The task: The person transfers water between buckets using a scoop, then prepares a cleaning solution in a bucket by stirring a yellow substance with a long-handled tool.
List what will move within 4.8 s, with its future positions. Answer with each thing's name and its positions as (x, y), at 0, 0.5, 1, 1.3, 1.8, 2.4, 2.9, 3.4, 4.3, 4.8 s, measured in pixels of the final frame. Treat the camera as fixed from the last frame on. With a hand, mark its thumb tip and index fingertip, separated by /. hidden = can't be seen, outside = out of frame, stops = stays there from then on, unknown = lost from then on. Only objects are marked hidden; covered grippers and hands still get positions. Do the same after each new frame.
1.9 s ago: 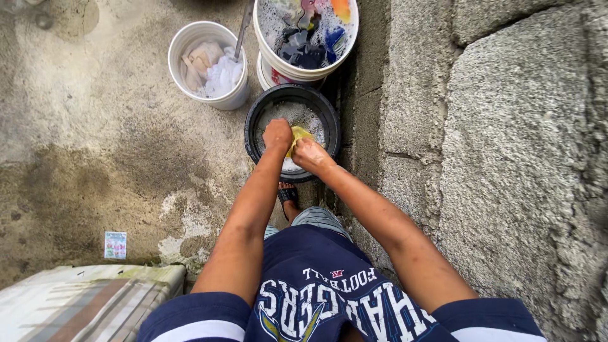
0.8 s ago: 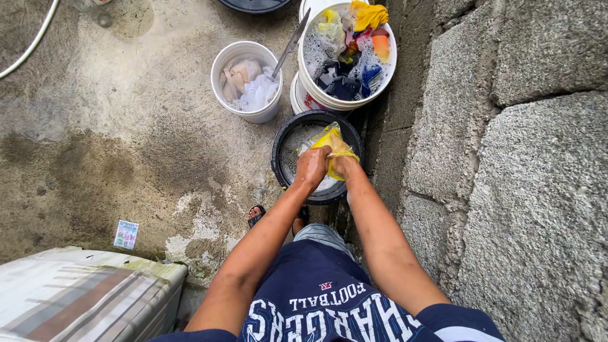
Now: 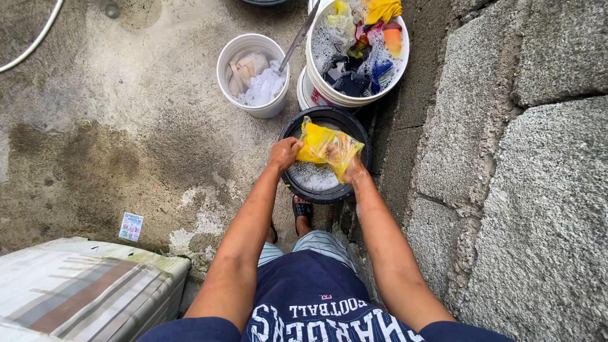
yellow plastic bag: (329, 147) (324, 143) (328, 144) (324, 143) (329, 153) (316, 155) (329, 144) (344, 193) (344, 144) (338, 154)
left hand: (301, 143)/(297, 143) (316, 149)/(316, 147) (320, 148)/(319, 145) (312, 150)/(312, 147) (293, 175)/(288, 163) (298, 152)/(296, 137) (303, 169)/(305, 160) (333, 192)/(341, 174) (350, 166)/(350, 163) (365, 165)/(365, 153)
right hand: (343, 136)/(324, 137) (346, 148)/(330, 147) (356, 133)/(332, 138) (350, 133)/(331, 144) (336, 142)/(336, 140) (314, 138)/(316, 141) (339, 126)/(339, 126) (357, 186)/(350, 183) (352, 160)/(339, 148) (352, 161)/(338, 148)

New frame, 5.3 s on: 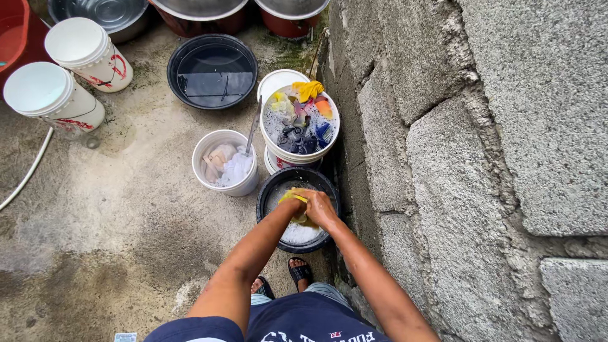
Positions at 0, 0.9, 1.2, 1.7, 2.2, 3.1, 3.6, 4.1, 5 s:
yellow plastic bag: (297, 204) (295, 200) (300, 213) (300, 214) (308, 200) (308, 196) (302, 203) (308, 203) (299, 203)
left hand: (314, 202)/(314, 198) (312, 205)/(311, 203) (310, 206)/(309, 206) (308, 206)/(306, 207) (312, 198)/(311, 200) (295, 203)/(291, 173) (301, 184)/(301, 183) stops
right hand: (311, 201)/(296, 191) (314, 206)/(297, 194) (312, 202)/(296, 190) (313, 200)/(297, 186) (324, 186)/(315, 179) (322, 193)/(324, 194) (320, 197)/(323, 194) (321, 193)/(323, 188) (304, 200)/(304, 188)

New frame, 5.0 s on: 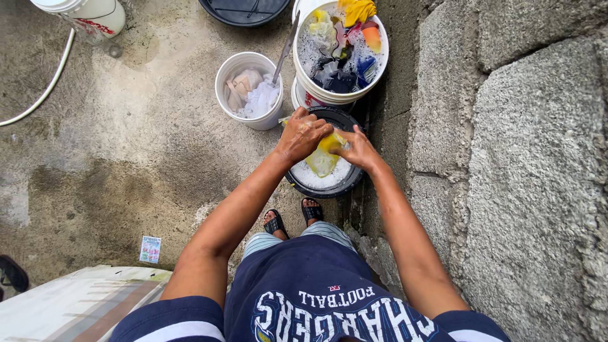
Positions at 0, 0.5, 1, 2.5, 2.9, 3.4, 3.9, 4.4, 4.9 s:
yellow plastic bag: (325, 152) (326, 147) (326, 147) (254, 89) (245, 90) stops
long-handled metal stirring tool: (286, 48) (286, 48) (286, 48) (286, 48) (285, 58) (265, 66) (211, 49) (214, 59) (177, 43)
left hand: (325, 132)/(329, 131) (328, 134)/(330, 128) (323, 141)/(324, 135) (233, 80)/(234, 77) (272, 76)/(267, 49) (267, 68)/(267, 60) (219, 57)/(215, 53) (219, 67)/(210, 60) (179, 46)/(144, 35)
right hand: (331, 150)/(332, 136) (324, 144)/(336, 124) (328, 150)/(330, 146) (322, 157)/(329, 141) (317, 156)/(329, 145) (301, 152)/(310, 143) (300, 137)/(305, 122) (314, 147)/(313, 129) (287, 110)/(287, 81)

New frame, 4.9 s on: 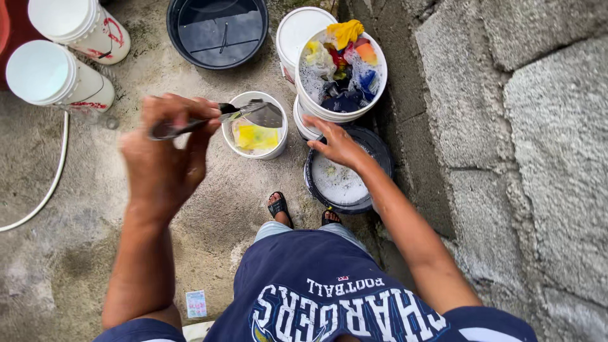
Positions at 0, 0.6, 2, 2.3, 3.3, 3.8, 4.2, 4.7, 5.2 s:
long-handled metal stirring tool: (217, 116) (281, 118) (334, 174) (329, 158) (339, 175) (323, 160) (313, 187) (311, 182) (326, 163)
left hand: (218, 119)/(186, 118) (314, 146)/(282, 136) (359, 153)/(350, 171) (356, 140)/(353, 156) (365, 157)/(355, 171) (341, 149)/(344, 165) (326, 175)/(323, 189) (325, 164)/(323, 176) (343, 153)/(341, 157)
right hand: (310, 146)/(305, 118) (335, 144)/(333, 135) (321, 159)/(323, 164) (335, 158)/(334, 151) (324, 157)/(323, 162) (336, 160)/(344, 161) (321, 175)/(322, 175) (310, 178)/(315, 173) (335, 162)/(343, 165)

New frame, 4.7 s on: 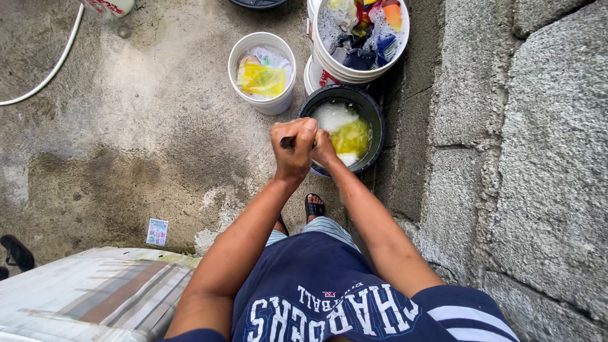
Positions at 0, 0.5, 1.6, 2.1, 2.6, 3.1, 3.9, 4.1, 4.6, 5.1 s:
long-handled metal stirring tool: (297, 143) (318, 127) (294, 124) (341, 99) (302, 128) (312, 119) (305, 144) (299, 139) (321, 123) (323, 136)
left hand: (311, 121)/(307, 135) (332, 112)/(331, 117) (308, 103)/(296, 121) (367, 90)/(360, 97) (324, 101)/(314, 125) (330, 97)/(323, 114) (320, 118)/(311, 138) (314, 115)/(305, 135) (344, 112)/(329, 124) (350, 113)/(341, 125)
right hand: (300, 143)/(306, 138) (330, 131)/(337, 136) (299, 137)/(305, 137) (334, 122)/(338, 119) (306, 128)/(310, 131) (315, 133)/(321, 134) (310, 141)/(318, 145) (301, 139)/(306, 138) (321, 128)/(324, 122) (331, 126)/(331, 128)

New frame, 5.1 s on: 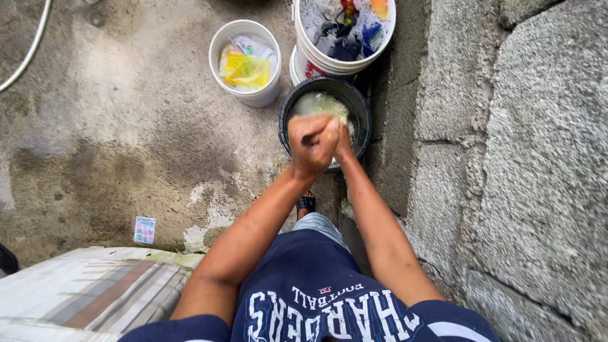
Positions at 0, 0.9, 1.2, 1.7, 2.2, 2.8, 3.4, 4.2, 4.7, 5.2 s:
long-handled metal stirring tool: (310, 140) (310, 127) (335, 115) (300, 149) (314, 140) (339, 126) (298, 135) (312, 128) (275, 140) (303, 135)
left hand: (334, 121)/(326, 133) (331, 120)/(320, 129) (360, 110)/(358, 106) (323, 128)/(320, 148) (347, 125)/(335, 136) (377, 110)/(369, 122) (319, 115)/(316, 131) (328, 114)/(326, 125) (279, 126)/(280, 141) (309, 121)/(301, 137)
right hand: (318, 127)/(319, 128) (305, 125)/(305, 122) (326, 112)/(328, 112) (307, 133)/(306, 134) (308, 131)/(310, 127) (332, 129)/(335, 125) (296, 134)/(302, 133) (317, 127)/(321, 122) (279, 137)/(287, 135) (305, 142)/(308, 131)

